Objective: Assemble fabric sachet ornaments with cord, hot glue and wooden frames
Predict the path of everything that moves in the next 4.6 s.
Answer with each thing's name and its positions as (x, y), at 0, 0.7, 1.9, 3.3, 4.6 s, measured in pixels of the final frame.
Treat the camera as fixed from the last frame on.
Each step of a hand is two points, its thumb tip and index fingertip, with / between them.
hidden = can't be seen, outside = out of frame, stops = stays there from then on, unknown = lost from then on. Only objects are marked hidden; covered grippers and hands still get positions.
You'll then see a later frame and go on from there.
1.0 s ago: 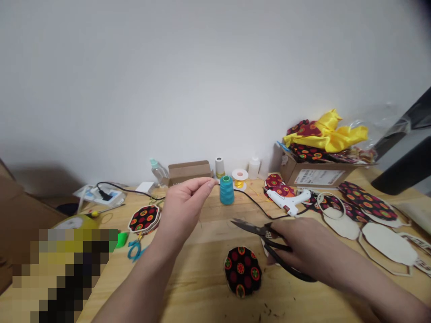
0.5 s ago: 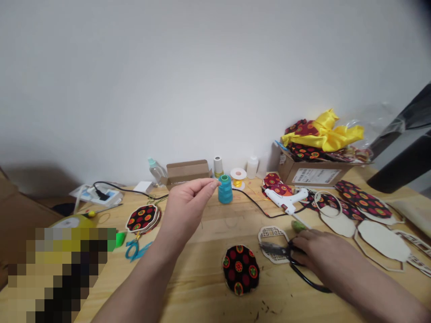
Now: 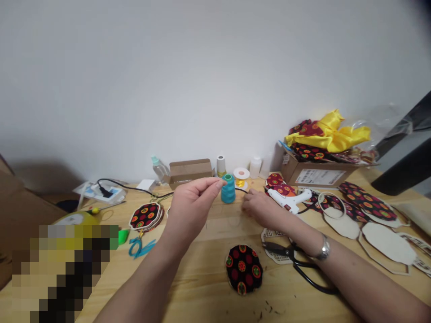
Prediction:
thin piece of teal thread: (224, 184) (228, 187) (223, 191) (225, 194) (231, 195)
left hand: (221, 183)/(225, 183) (229, 184)/(232, 185) (227, 185)/(229, 188) (230, 184)/(233, 189) (235, 186)/(237, 197)
right hand: (249, 209)/(247, 215) (249, 197)/(249, 205) (263, 170)/(263, 179) (245, 180)/(239, 178) (235, 194)/(236, 201)

